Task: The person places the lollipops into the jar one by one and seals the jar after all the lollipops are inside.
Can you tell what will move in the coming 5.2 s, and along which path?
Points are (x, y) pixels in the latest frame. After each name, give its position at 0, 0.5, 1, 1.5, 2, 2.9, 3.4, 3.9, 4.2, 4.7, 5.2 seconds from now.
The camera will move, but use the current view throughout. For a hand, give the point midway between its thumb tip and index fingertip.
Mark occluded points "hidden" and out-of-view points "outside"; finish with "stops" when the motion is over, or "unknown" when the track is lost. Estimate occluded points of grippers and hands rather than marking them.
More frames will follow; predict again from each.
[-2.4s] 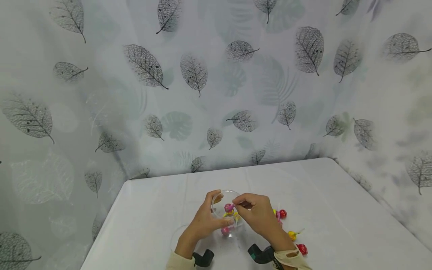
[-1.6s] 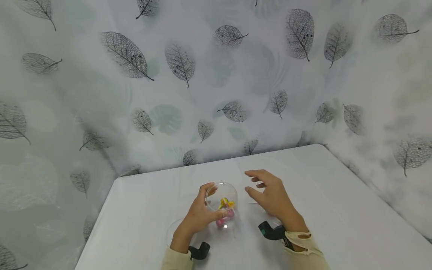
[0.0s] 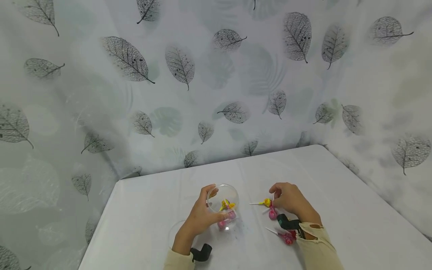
pink lollipop: (273, 214) (273, 216) (269, 208) (263, 197) (263, 191) (257, 186) (254, 186) (249, 185) (245, 185) (236, 189) (231, 194)
right hand: (274, 200) (275, 204) (272, 202) (269, 193) (269, 186) (266, 182) (262, 182) (258, 182) (254, 182) (246, 186) (240, 191)

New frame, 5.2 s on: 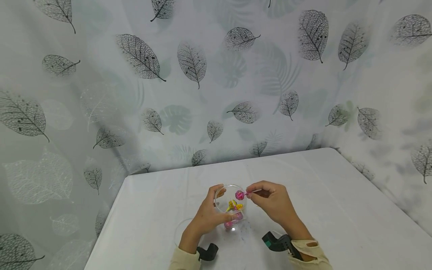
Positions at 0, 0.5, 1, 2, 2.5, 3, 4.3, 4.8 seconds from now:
pink lollipop: (240, 195) (237, 199) (235, 204) hidden hidden hidden hidden hidden
red lollipop: (284, 206) (284, 206) (284, 206) (284, 206) (284, 206) (284, 202) (280, 201) (278, 199)
right hand: (249, 193) (246, 197) (243, 200) (266, 185) (282, 195) (285, 208) (280, 197) (280, 198)

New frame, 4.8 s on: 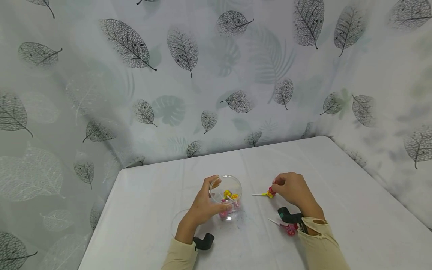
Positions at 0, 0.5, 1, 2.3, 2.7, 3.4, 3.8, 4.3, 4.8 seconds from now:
red lollipop: (272, 190) (271, 188) (268, 186) (263, 179) (261, 178) (258, 177) (257, 177) (254, 177) (250, 178)
right hand: (275, 188) (275, 186) (274, 184) (269, 178) (267, 177) (265, 175) (264, 175) (262, 176) (257, 177)

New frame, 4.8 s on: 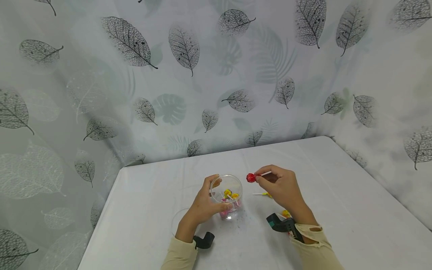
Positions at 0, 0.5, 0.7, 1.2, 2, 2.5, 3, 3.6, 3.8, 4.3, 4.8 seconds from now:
red lollipop: (251, 178) (247, 179) (245, 180) (240, 184) (236, 190) (226, 200) hidden hidden hidden hidden hidden
yellow lollipop: (269, 195) (269, 195) (269, 195) (269, 195) (269, 195) (269, 195) (269, 195) (267, 193) (267, 192) (264, 189) (262, 189)
right hand: (258, 177) (254, 178) (252, 178) (247, 182) (241, 188) (255, 176) (269, 188) (272, 199) (271, 199) (269, 192) (268, 190)

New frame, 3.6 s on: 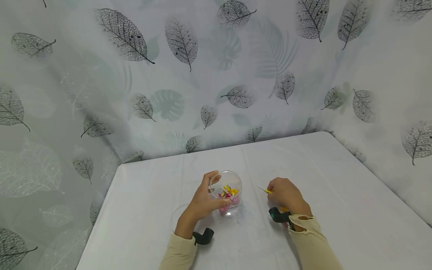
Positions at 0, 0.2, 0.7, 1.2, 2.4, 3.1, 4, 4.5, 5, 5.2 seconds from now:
yellow lollipop: (269, 192) (269, 191) (266, 188) (265, 188) (261, 182) (260, 178) (257, 176) (257, 174) (253, 174) (251, 174)
right hand: (272, 195) (271, 195) (269, 188) (268, 187) (266, 179) (265, 175) (264, 173) (264, 172) (260, 172) (257, 172)

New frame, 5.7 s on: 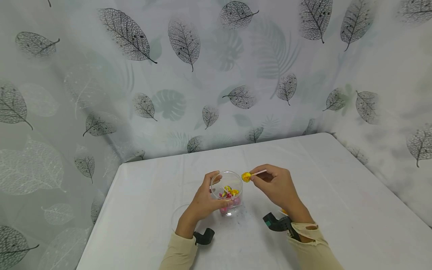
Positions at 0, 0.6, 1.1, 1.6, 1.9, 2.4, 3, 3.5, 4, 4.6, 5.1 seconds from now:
yellow lollipop: (246, 177) (239, 184) (236, 187) (227, 189) stops
yellow lollipop: (284, 211) (284, 211) (284, 211) (284, 211) (284, 211) (284, 211) (288, 207) (287, 202) (282, 193) (276, 188) (273, 185)
right hand: (253, 176) (245, 182) (243, 185) (242, 184) (264, 177) (295, 198) (295, 205) (294, 197) (290, 188) (283, 183) (280, 180)

